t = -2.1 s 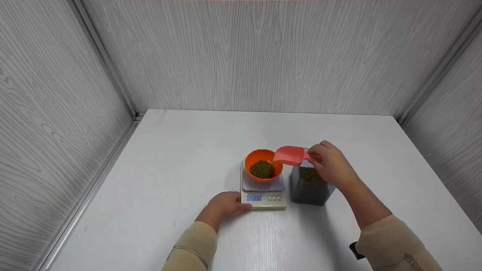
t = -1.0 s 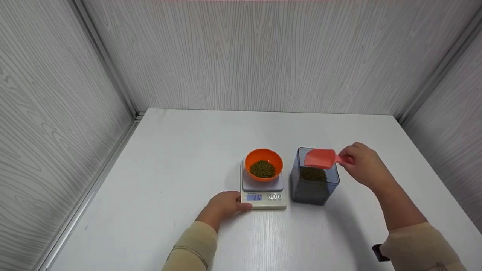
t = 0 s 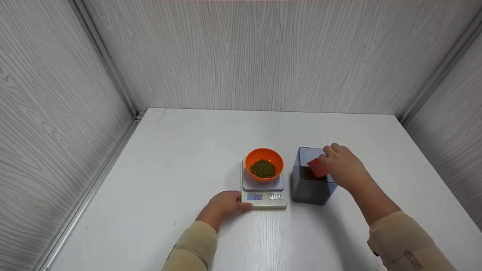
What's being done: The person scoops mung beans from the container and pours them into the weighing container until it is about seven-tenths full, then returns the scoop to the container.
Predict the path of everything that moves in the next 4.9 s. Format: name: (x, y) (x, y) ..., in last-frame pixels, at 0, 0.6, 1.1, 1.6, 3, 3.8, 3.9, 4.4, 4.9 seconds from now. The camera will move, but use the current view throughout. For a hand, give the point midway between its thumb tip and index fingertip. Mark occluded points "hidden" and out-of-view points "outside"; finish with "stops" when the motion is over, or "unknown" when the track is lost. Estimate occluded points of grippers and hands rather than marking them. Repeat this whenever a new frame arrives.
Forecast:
red plastic scoop: (319, 166) (310, 169) (311, 173) (313, 175) (315, 172) (322, 172) (321, 172) (324, 172) (326, 171)
right hand: (325, 159) (314, 162) (317, 169) (318, 172) (320, 169) (329, 169) (330, 169) (336, 170) (337, 171)

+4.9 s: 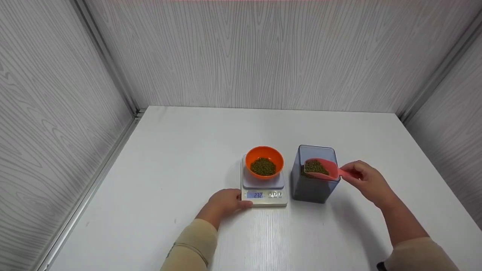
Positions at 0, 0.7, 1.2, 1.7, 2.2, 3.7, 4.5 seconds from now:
red plastic scoop: (326, 169) (327, 169) (324, 161) (307, 155) (299, 155) stops
right hand: (338, 169) (337, 169) (333, 162) (318, 155) (310, 154) stops

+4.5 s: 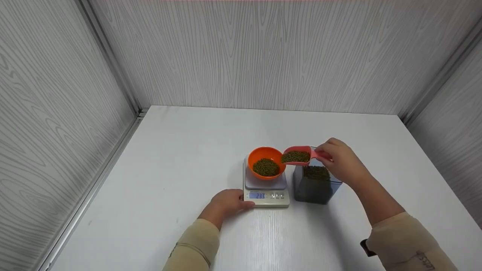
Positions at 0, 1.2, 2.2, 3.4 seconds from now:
red plastic scoop: (301, 155) (300, 154) (296, 152) (290, 152)
right hand: (313, 154) (311, 152) (304, 151) (299, 151)

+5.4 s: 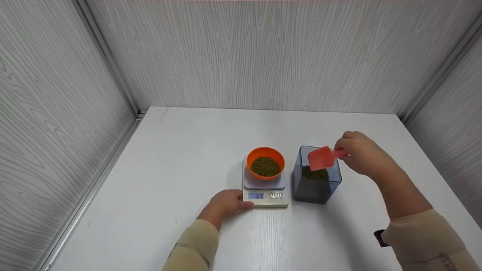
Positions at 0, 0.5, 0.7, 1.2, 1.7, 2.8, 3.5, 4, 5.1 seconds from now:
red plastic scoop: (325, 157) (316, 167) (317, 168) (319, 173) (321, 178) (314, 174) (314, 173) (320, 172) (323, 172)
right hand: (335, 151) (321, 161) (321, 161) (322, 169) (324, 169) (320, 171) (320, 171) (326, 170) (333, 170)

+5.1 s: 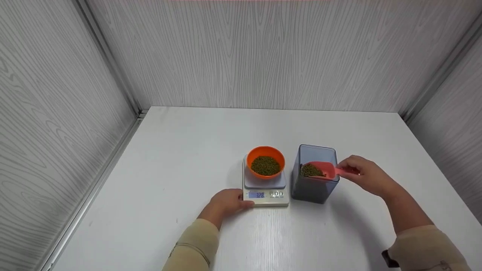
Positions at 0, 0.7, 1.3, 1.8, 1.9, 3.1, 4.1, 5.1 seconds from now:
red plastic scoop: (324, 171) (324, 168) (323, 164) (307, 160) (303, 159) (293, 156) (284, 153) (283, 151)
right hand: (334, 169) (334, 167) (333, 165) (317, 160) (314, 159) (303, 155) (292, 152) (289, 150)

